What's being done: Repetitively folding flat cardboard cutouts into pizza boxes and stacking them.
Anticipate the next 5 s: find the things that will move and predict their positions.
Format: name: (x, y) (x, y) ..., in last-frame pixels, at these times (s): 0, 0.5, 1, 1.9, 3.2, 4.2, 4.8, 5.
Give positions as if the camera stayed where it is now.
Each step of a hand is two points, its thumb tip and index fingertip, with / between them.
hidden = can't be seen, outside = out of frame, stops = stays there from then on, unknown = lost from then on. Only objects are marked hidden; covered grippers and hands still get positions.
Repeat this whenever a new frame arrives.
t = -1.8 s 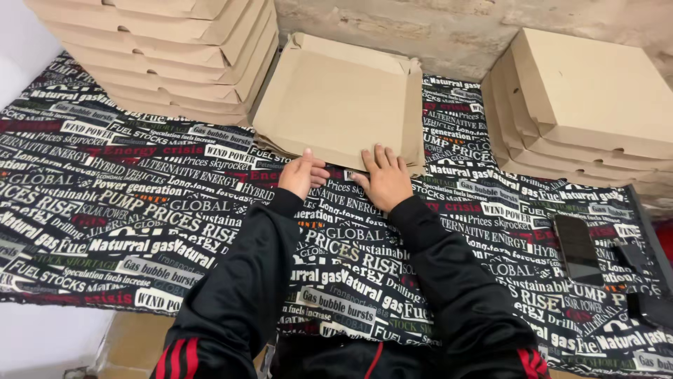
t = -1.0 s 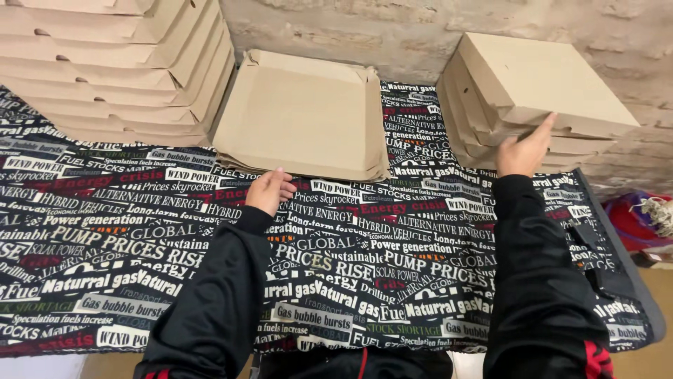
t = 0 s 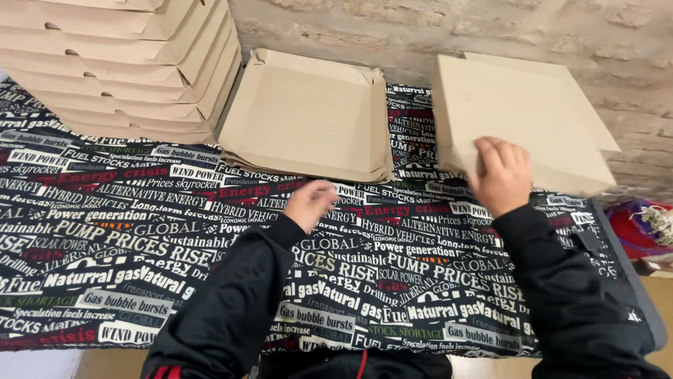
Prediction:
brown cardboard pizza box: (517, 121) (421, 190) (424, 103) (338, 171) (382, 157) (378, 156) (339, 171) (316, 158)
left hand: (329, 195)/(332, 188) (342, 210)/(332, 180) (265, 161)/(252, 135) (272, 173)/(269, 178) (307, 180)/(298, 174) (310, 192)/(296, 175) (268, 162)/(262, 162) (224, 151)/(227, 149)
right hand: (468, 163)/(478, 146) (442, 207)/(435, 189) (623, 142)/(635, 134) (372, 243)/(379, 215) (354, 223)/(358, 204) (350, 225)/(351, 206) (354, 229)/(346, 232) (383, 198)/(375, 202)

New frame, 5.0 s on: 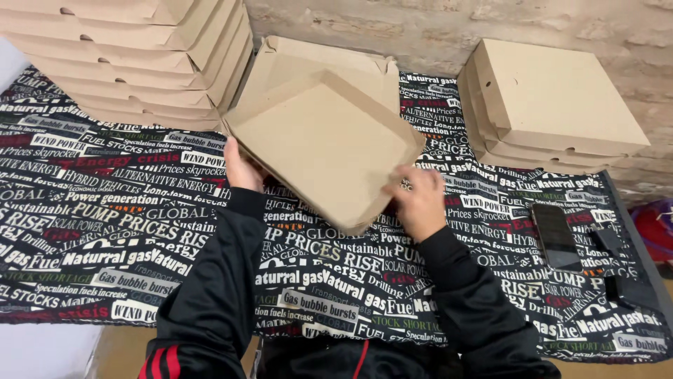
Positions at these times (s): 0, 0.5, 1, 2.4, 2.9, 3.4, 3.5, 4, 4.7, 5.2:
brown cardboard pizza box: (326, 147) (378, 146) (378, 148) (362, 144) (375, 150) (375, 150) (373, 153) (342, 144) (357, 144) (366, 139)
left hand: (235, 139)/(238, 138) (297, 156)/(289, 144) (291, 169)/(294, 156) (272, 143)/(264, 137) (275, 160)/(277, 156) (293, 165)/(283, 158) (277, 162)/(279, 156) (245, 140)/(243, 136) (272, 144)/(261, 136) (265, 145)/(280, 160)
right hand: (393, 189)/(385, 193) (364, 227)/(368, 203) (371, 222)/(369, 204) (367, 227)/(377, 201) (368, 228)/(366, 208) (369, 230)/(366, 209) (372, 222)/(365, 211) (446, 184)/(436, 170) (376, 231)/(373, 226) (393, 218)/(379, 204)

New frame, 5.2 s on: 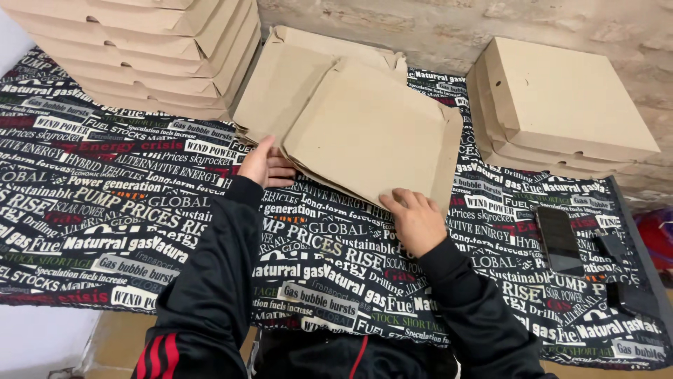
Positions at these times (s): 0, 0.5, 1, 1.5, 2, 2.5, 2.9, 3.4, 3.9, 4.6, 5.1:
brown cardboard pizza box: (373, 135) (370, 125) (355, 110) (326, 91) stops
brown cardboard pizza box: (566, 95) (566, 95) (566, 95) (566, 95) (566, 95) (566, 95) (568, 93) (568, 95) (537, 107) (348, 117) (361, 115)
left hand: (271, 138)/(286, 153) (282, 151)/(292, 156) (266, 136)/(295, 146) (283, 141)/(301, 152) (291, 145)/(303, 156) (298, 151)/(305, 158) (298, 153)/(304, 158) (302, 153)/(307, 157) (305, 154)/(310, 157) (285, 134)/(277, 135) (310, 160)/(291, 133)
right hand: (397, 216)/(383, 202) (421, 193)/(409, 171) (408, 156)/(397, 133) (343, 158)/(343, 138) (364, 180)/(370, 156) (518, 151)/(565, 146) (564, 128)/(571, 147) (559, 122)/(556, 135) (514, 146)/(511, 158) (340, 214)/(349, 204) (406, 170)/(395, 145)

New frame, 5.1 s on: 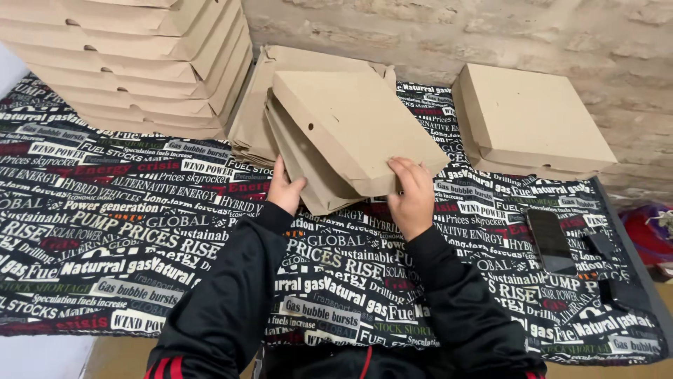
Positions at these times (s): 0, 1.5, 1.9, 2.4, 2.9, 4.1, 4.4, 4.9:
brown cardboard pizza box: (352, 135) (344, 156) (355, 152) (374, 150) (390, 150) stops
left hand: (304, 179)/(283, 152) (266, 149)/(255, 142) (294, 157)/(288, 149) (284, 161)/(286, 151) (323, 179)/(312, 166) (310, 173)/(305, 157) (314, 179)/(307, 158) (318, 186)/(309, 163)
right hand: (399, 187)/(387, 163) (445, 206)/(395, 228) (395, 210)/(399, 202) (370, 208)/(377, 206) (373, 209)/(380, 205) (375, 218)/(373, 201) (373, 220)/(373, 202) (370, 226)/(370, 207)

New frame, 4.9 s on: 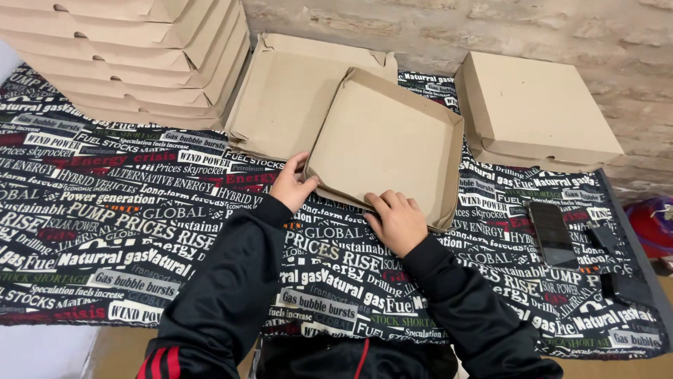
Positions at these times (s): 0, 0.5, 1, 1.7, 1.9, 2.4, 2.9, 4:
brown cardboard pizza box: (386, 143) (334, 149) (372, 139) (363, 147) (357, 152) (334, 152) (361, 147) (358, 160)
left hand: (316, 178)/(307, 154) (243, 139)/(247, 139) (289, 154)/(280, 145) (272, 160)/(279, 157) (266, 147)/(271, 150) (259, 152)/(260, 149) (274, 148)/(263, 135) (278, 151)/(264, 147)
right hand: (368, 219)/(369, 199) (390, 196)/(378, 198) (370, 218)/(379, 193) (374, 218)/(370, 210) (386, 210)/(378, 210) (401, 201)/(386, 191) (433, 182)/(417, 183) (433, 192)/(427, 181)

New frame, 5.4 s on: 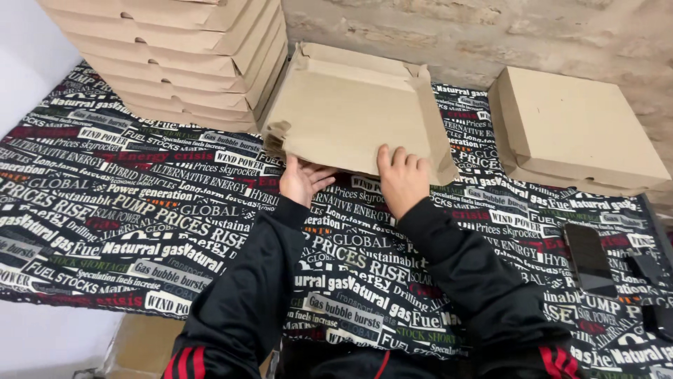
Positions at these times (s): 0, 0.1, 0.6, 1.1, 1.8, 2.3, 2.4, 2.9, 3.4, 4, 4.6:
brown cardboard pizza box: (578, 126) (578, 126) (578, 126) (585, 121) (585, 120) (591, 116) (595, 116) (593, 119) (507, 88) (374, 130) (375, 134)
left hand: (292, 154)/(317, 154) (293, 154)/(309, 156) (326, 172)/(333, 170) (329, 176)/(334, 175) (327, 177)/(333, 175) (328, 178)/(333, 175) (327, 178)/(333, 176) (328, 179)/(334, 176) (339, 178)/(343, 175) (319, 164)/(310, 141) (336, 164)/(304, 149)
right hand: (389, 163)/(382, 146) (383, 158)/(379, 143) (362, 165)/(364, 147) (542, 179)/(567, 148) (538, 159)/(553, 125) (565, 138)/(583, 125) (561, 141)/(603, 129) (602, 136)/(608, 161) (500, 161)/(501, 163) (383, 214)/(408, 171) (401, 196)/(410, 165)

